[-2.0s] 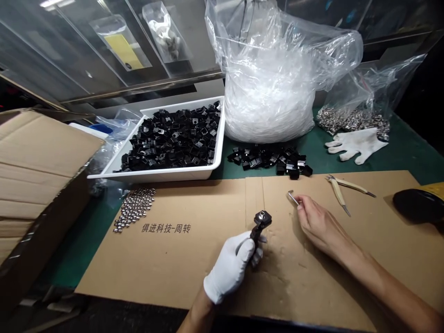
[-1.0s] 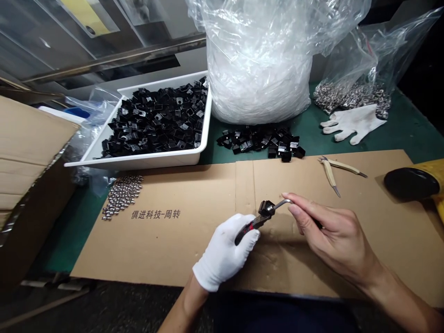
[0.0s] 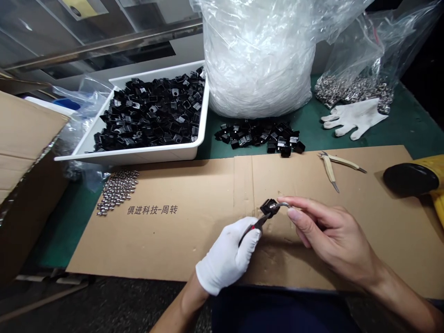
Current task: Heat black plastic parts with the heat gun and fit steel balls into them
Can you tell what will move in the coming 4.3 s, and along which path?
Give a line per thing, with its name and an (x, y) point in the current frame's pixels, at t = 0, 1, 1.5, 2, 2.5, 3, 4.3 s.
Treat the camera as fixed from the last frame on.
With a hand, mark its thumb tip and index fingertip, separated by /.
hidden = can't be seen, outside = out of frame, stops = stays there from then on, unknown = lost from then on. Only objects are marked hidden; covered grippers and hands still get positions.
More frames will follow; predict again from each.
red and black handled pliers: (253, 228) (255, 212) (254, 209) (253, 212) (252, 215) (252, 219) (264, 227)
black plastic clip: (270, 207) (259, 196) (257, 194) (257, 197) (258, 201) (262, 205) (279, 215)
metal hex key: (287, 204) (273, 194) (269, 192) (266, 193) (269, 196) (273, 199) (292, 208)
steel ball stud: (273, 208) (263, 194) (260, 193) (260, 196) (260, 199) (264, 203) (282, 213)
left hand: (258, 230)/(259, 242) (257, 216)/(264, 233) (257, 214)/(262, 230) unknown
right hand: (290, 214)/(278, 202) (274, 199)/(271, 195) (271, 199)/(269, 195) (268, 202)/(265, 197) (272, 203)/(269, 200) (274, 203)/(272, 204) (294, 208)/(295, 213)

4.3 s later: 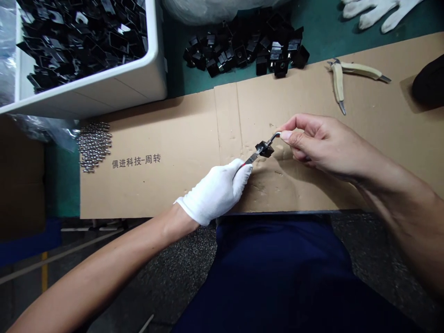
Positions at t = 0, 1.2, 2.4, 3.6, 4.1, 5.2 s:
red and black handled pliers: (248, 163) (241, 176) (132, 184) (112, 208) (113, 207) (109, 208)
black plastic clip: (264, 149) (262, 163) (123, 166) (96, 202) (98, 200) (92, 202)
metal hex key: (277, 135) (278, 146) (166, 153) (97, 173) (108, 170) (117, 165)
steel ball stud: (268, 146) (269, 157) (157, 154) (96, 180) (106, 176) hidden
left hand: (249, 169)/(248, 179) (243, 181)/(236, 194) (125, 190)/(154, 186) (105, 216)/(125, 201) (108, 215)/(125, 200) (101, 215)/(124, 200)
right hand: (280, 135)/(280, 140) (281, 145)/(275, 151) (159, 149)/(162, 156) (90, 180)/(101, 173) (103, 176)/(111, 169) (104, 169)/(115, 165)

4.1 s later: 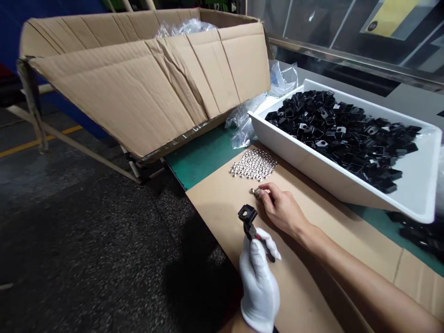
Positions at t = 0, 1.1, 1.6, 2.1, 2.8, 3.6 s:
red and black handled pliers: (255, 237) (255, 236) (289, 190) (324, 144) (398, 230) (395, 221)
metal hex key: (261, 191) (255, 185) (332, 229) (433, 329) outside outside
right hand: (257, 193)/(258, 190) (249, 181)/(251, 181) (335, 229)/(326, 233) outside/(413, 323) outside outside

